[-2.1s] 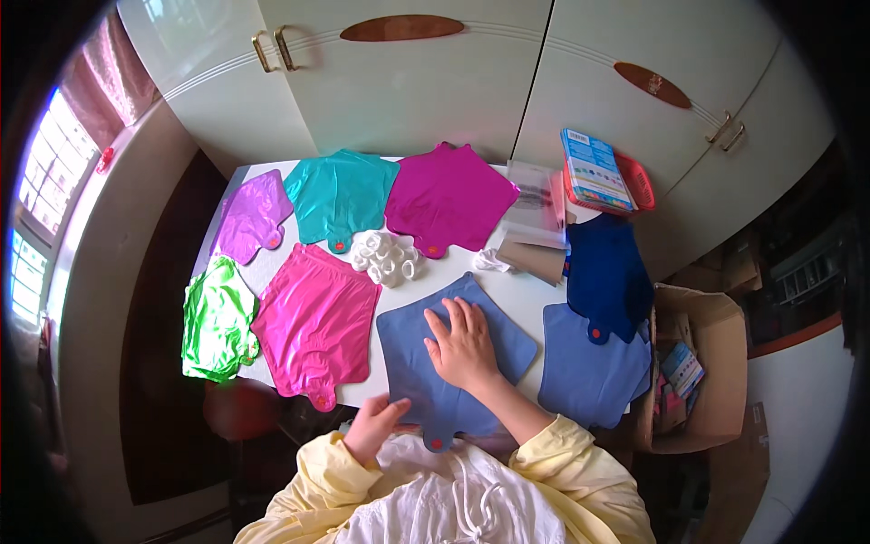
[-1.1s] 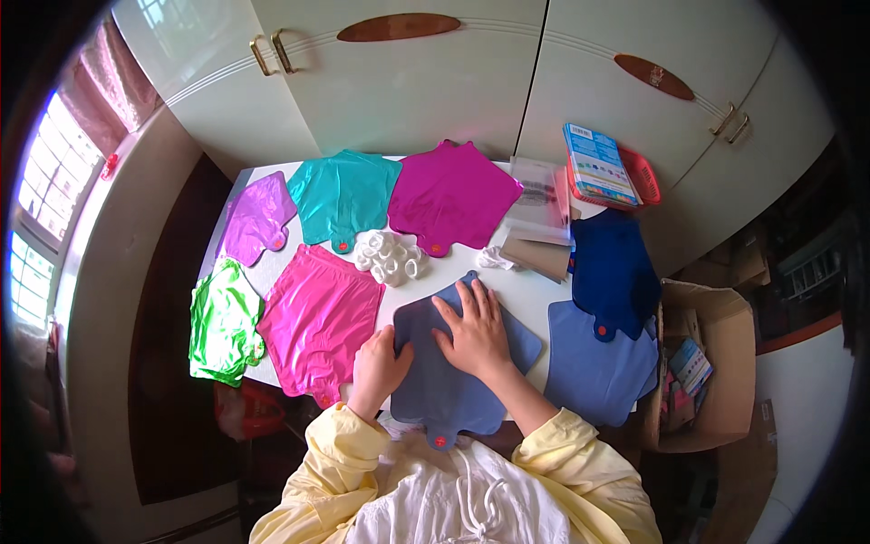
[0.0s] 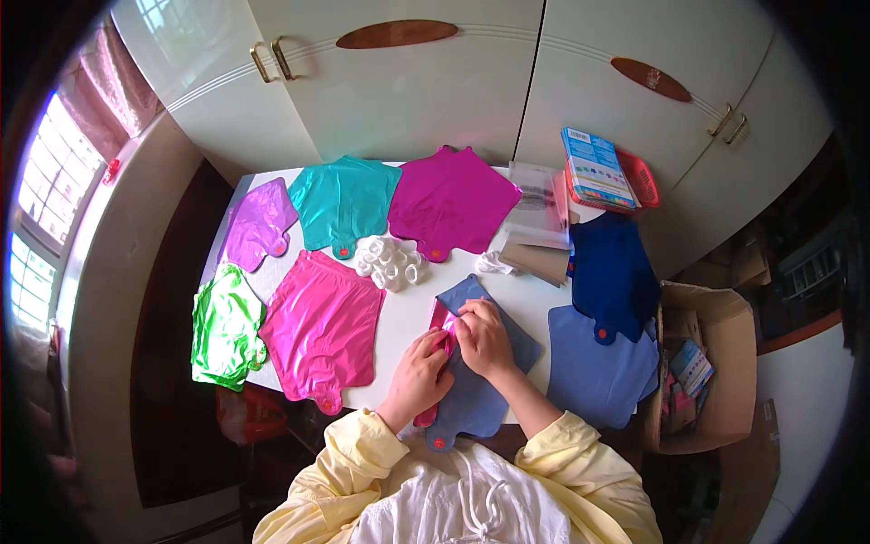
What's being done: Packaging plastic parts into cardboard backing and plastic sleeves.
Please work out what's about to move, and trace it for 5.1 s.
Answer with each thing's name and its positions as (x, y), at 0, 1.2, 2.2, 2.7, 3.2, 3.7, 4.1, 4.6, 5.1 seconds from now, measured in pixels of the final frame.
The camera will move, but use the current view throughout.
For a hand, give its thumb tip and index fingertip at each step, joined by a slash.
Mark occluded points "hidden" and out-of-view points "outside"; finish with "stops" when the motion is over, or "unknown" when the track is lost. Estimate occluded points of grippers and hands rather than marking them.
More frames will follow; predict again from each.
left hand: (447, 372)/(442, 364) (440, 362)/(448, 330) (439, 353)/(444, 322) (430, 333)/(436, 299) (439, 415)/(440, 343) (442, 341)/(435, 306) (448, 336)/(434, 297) (459, 392)/(463, 322) (461, 389)/(474, 327)
right hand: (454, 325)/(461, 322) (465, 328)/(469, 329) (459, 359)/(460, 331) (452, 371)/(460, 333) (446, 394)/(460, 330) (447, 415)/(460, 331) (447, 415)/(461, 331) (458, 373)/(481, 319) (496, 323)/(510, 302)

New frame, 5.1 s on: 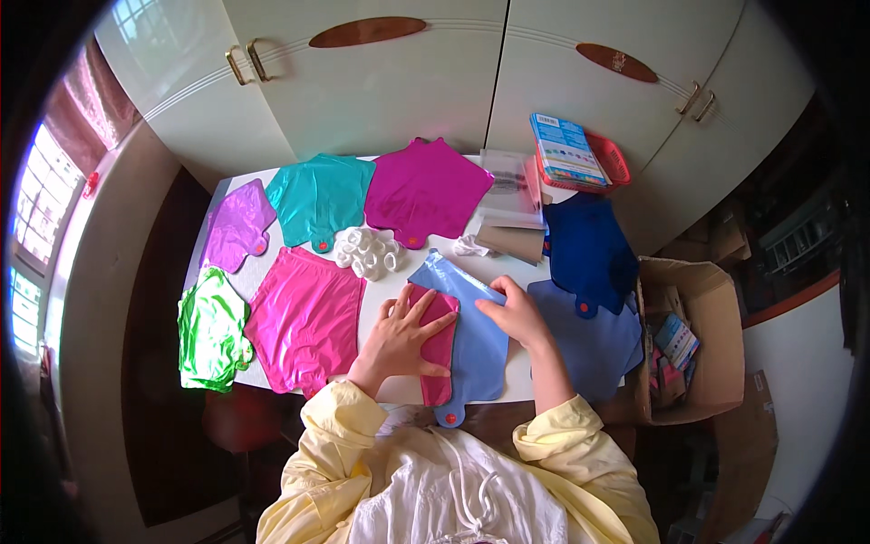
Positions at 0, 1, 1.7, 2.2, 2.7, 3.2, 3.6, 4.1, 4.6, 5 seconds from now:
left hand: (446, 372)/(454, 310) (443, 349)/(444, 307) (432, 322)/(425, 307) (424, 313)/(413, 310) (427, 314)/(426, 304) (445, 320)/(457, 297) (443, 300)/(455, 277) (441, 294)/(452, 266) stops
right hand: (475, 304)/(488, 284) (464, 358)/(476, 320) (448, 366)/(449, 337) (445, 367)/(444, 339) (443, 368)/(442, 340) (443, 368)/(442, 342) (445, 369)/(443, 338) (465, 350)/(454, 336) (469, 291)/(478, 281) (473, 348)/(491, 315)

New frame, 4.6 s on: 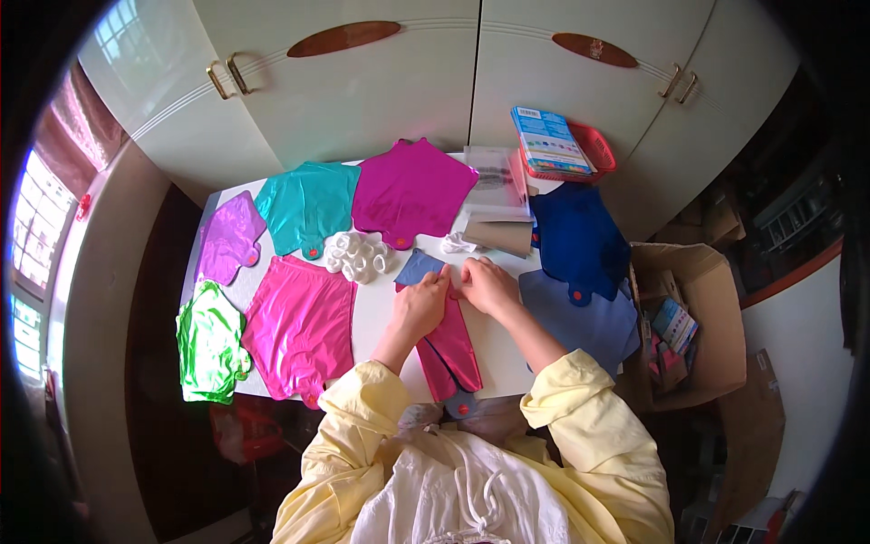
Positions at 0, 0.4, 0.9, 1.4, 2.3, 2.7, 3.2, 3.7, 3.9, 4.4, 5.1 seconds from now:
stacked blue and pink foil balloons: (442, 330) (442, 332) (442, 332) (441, 332) (434, 326) (436, 326) (434, 326) (435, 326) (435, 327) (436, 328) (452, 352)
left hand: (438, 293)/(445, 265) (436, 293)/(444, 266) (437, 293)/(445, 266) (442, 293)/(443, 266) (425, 337)/(396, 302) (429, 338)/(408, 340) (430, 339)/(409, 341) (429, 341)/(411, 337) (428, 340)/(412, 337) (426, 342)/(412, 337) (423, 354)/(436, 339)
right hand: (461, 288)/(469, 278) (468, 345)/(483, 311) (475, 377)/(469, 351) (453, 370)/(446, 351) (455, 366)/(447, 350) (457, 365)/(450, 357) (449, 360)/(449, 355) (447, 361)/(450, 337) (448, 362)/(451, 338) (448, 360)/(453, 334) (454, 364)/(459, 348)

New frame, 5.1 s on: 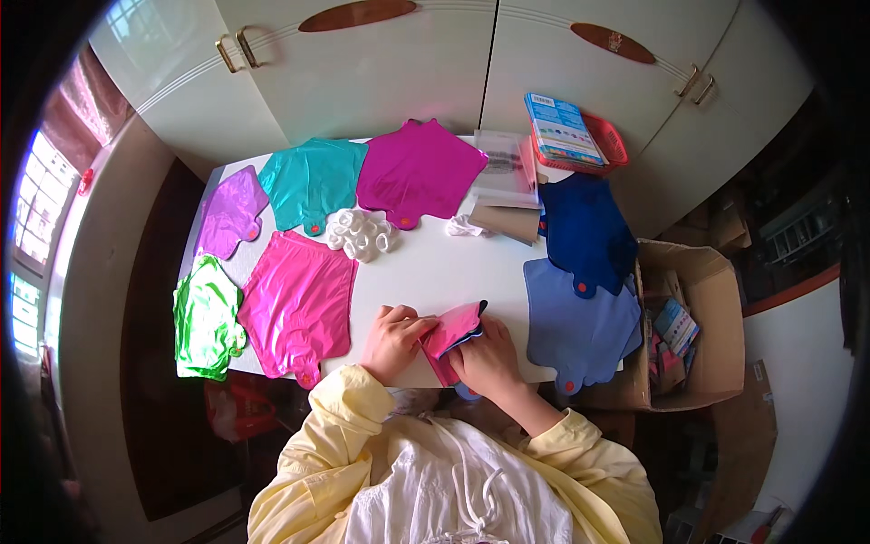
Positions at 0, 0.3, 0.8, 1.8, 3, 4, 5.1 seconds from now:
stacked blue and pink foil balloons: (451, 337) (464, 348) (464, 354) (460, 363) (454, 371) (446, 351) (447, 354)
left hand: (422, 337)/(435, 322) (421, 340)/(439, 324) (416, 354)/(437, 329) (417, 368)/(427, 335) (425, 382)/(430, 371) (422, 366)/(414, 365) (422, 360)/(413, 361)
right hand: (452, 349)/(459, 333) (450, 358)/(456, 323) (459, 366)/(461, 327) (467, 347)/(443, 341) (471, 374)/(447, 361) (476, 338)/(474, 338) (466, 341)/(468, 342)

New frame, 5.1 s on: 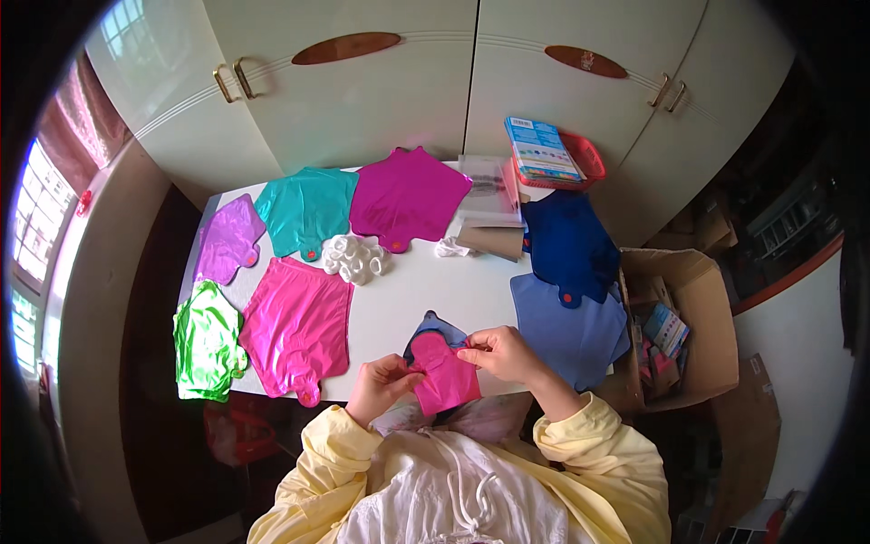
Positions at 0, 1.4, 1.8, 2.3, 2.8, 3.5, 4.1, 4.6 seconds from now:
left hand: (418, 375)/(410, 376) (417, 350)/(414, 346) (418, 369)/(421, 362) (420, 372)/(421, 364) (424, 382)/(423, 356) (457, 410)/(440, 351) (385, 212)/(391, 206) (478, 246)/(479, 243)
right hand: (459, 354)/(461, 356) (460, 330)/(460, 325) (465, 329)/(462, 330) (459, 356)/(450, 337) (457, 357)/(451, 340) (456, 361)/(445, 339) (434, 388)/(435, 346) (453, 412)/(444, 364)

